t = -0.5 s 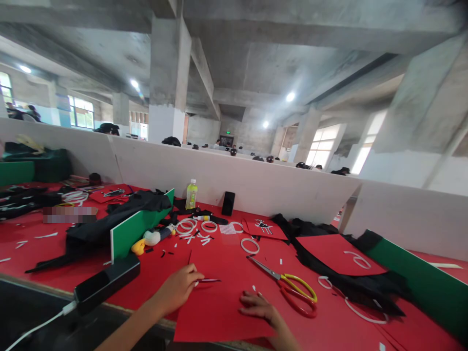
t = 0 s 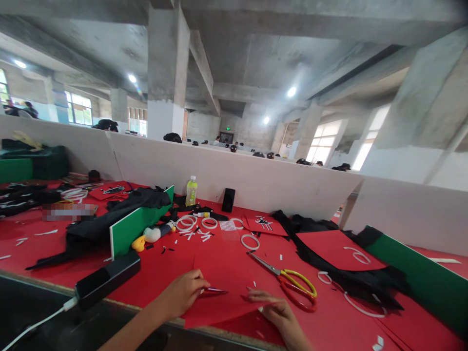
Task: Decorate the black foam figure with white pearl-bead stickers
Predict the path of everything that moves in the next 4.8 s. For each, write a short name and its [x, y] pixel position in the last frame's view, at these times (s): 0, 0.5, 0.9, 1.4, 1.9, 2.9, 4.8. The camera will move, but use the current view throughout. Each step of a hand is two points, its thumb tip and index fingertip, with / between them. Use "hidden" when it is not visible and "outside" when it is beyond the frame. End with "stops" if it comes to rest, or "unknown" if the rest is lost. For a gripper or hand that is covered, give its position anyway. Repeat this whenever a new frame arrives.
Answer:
folded red paper sheet: [223, 285] [238, 287] [231, 301] [235, 294] [234, 292] [232, 308] [224, 301]
pink craft knife: [211, 291] [199, 304] [188, 318] [171, 338] [183, 292] [211, 301] hidden
left hand: [201, 289]/[212, 290] [206, 321]/[226, 311] unknown
right hand: [260, 306]/[252, 301] [267, 287]/[261, 283] [261, 289]/[262, 290] [265, 288]/[265, 295] [269, 295]/[265, 290] [265, 304]/[264, 309] [256, 303]/[246, 296]

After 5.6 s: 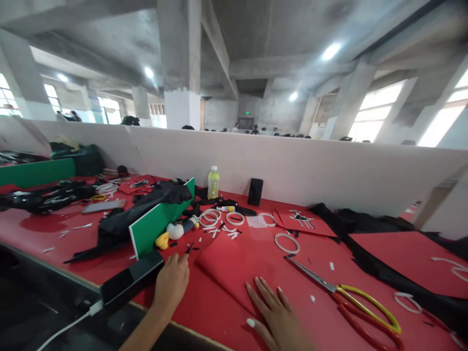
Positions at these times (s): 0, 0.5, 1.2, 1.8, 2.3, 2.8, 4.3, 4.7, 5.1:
folded red paper sheet: [241, 275] [257, 281] [257, 283] [256, 283] [257, 286] [256, 288] [257, 292] stops
pink craft knife: [189, 250] [192, 249] [224, 258] [230, 263] [230, 254] [228, 241] [227, 230] [224, 233] [228, 237]
left hand: [183, 263]/[187, 256] [182, 260]/[189, 259] [231, 270]/[231, 267] [236, 277]/[235, 273] [232, 268]/[233, 265] [230, 253]/[233, 251] [228, 241]/[228, 238] [228, 242]/[227, 238] [230, 245]/[230, 242]
right hand: [251, 318]/[246, 286] [236, 309]/[242, 290] [239, 324]/[232, 304] [237, 335]/[233, 308] [234, 332]/[232, 309] [235, 332]/[232, 309] [236, 258]/[232, 245] stops

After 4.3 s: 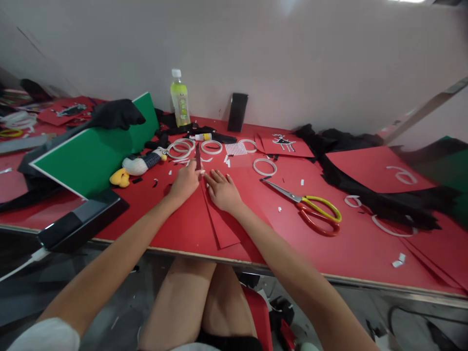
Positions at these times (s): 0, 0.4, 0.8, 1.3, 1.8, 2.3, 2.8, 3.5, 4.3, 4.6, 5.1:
pink craft knife: [198, 159] [194, 163] [200, 166] [202, 172] [202, 181] [209, 192] [208, 192] [210, 198] [214, 212] [217, 221] [218, 288]
left hand: [200, 170]/[200, 167] [199, 171]/[198, 168] [202, 174]/[202, 171] [204, 180]/[205, 180] [206, 190]/[206, 189] [208, 198]/[211, 197] [208, 199]/[209, 199] [213, 207]/[213, 208] [218, 222]/[218, 222] [222, 230]/[223, 231] [226, 292]/[230, 287]

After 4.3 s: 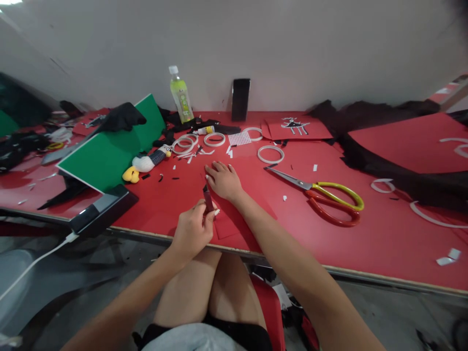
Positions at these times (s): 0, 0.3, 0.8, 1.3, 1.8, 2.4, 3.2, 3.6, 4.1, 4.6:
pink craft knife: [208, 202] [211, 210] [211, 272] [168, 218] [205, 170] [189, 174] [187, 172] [197, 171] [207, 172] [179, 223]
left hand: [213, 211]/[214, 211] [216, 219]/[217, 219] [219, 276]/[223, 272] [175, 218]/[184, 223] [214, 187]/[203, 184] [198, 181]/[196, 174] [199, 180]/[197, 176] [204, 180]/[202, 177] [212, 180]/[209, 174] [191, 223]/[172, 237]
right hand: [208, 176]/[205, 167] [208, 176]/[205, 167] [208, 175]/[206, 165] [253, 212]/[270, 192] [246, 216]/[260, 193] [247, 209]/[258, 192] [248, 201]/[253, 185] [248, 202]/[252, 187] [249, 202]/[258, 184] [285, 213]/[291, 212]

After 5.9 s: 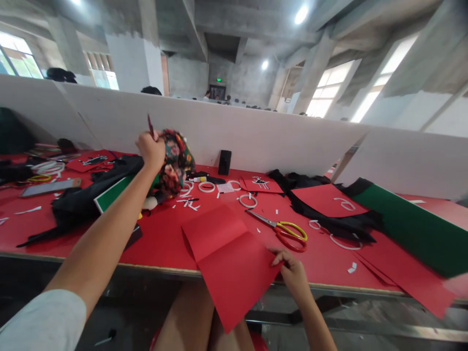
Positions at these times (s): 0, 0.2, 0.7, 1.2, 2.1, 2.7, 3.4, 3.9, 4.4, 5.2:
folded red paper sheet: [228, 257] [228, 252] [225, 243] [219, 234] [207, 239] [228, 246] [230, 267] stops
pink craft knife: [152, 130] [175, 160] [190, 240] [204, 248] [202, 270] [201, 262] [200, 254] [206, 251] [219, 250] [224, 251]
floral patterned fabric: [173, 162] [179, 156] [182, 181] stops
left hand: [162, 143]/[162, 144] [169, 165]/[172, 165] [184, 245]/[186, 246] [197, 255]/[203, 248] [213, 267]/[213, 274] [195, 262]/[203, 260] [190, 258]/[203, 253] [197, 256]/[212, 251] [209, 255]/[221, 252] [208, 257]/[223, 251]
right hand: [283, 269]/[274, 266] [279, 265]/[271, 263] [266, 244]/[264, 244] [241, 203]/[241, 208] [225, 200]/[227, 208] [265, 215]/[263, 237] [238, 261]/[228, 239] [240, 261]/[231, 234] [254, 258]/[248, 231] [260, 242]/[260, 223]

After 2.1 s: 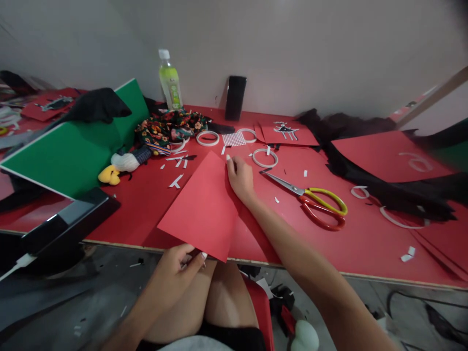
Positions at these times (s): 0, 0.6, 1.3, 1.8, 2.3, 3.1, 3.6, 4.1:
folded red paper sheet: [205, 207] [231, 217] [233, 237] [233, 237] [233, 237] [233, 237] [241, 235] [240, 243]
pink craft knife: [192, 255] [190, 246] [189, 235] [197, 233] [216, 230] [225, 228] stops
left hand: [206, 253]/[208, 260] [183, 245]/[195, 239] [174, 242]/[195, 233] [183, 241]/[206, 233] [201, 238]/[220, 231] [202, 237]/[223, 229] [199, 239]/[221, 232] [204, 240]/[222, 232]
right hand: [229, 158]/[232, 169] [296, 187]/[286, 220] [242, 242]/[231, 212] [245, 243]/[235, 207] [266, 237]/[261, 203] [276, 219]/[280, 192] [276, 219]/[276, 220] [271, 209]/[271, 211]

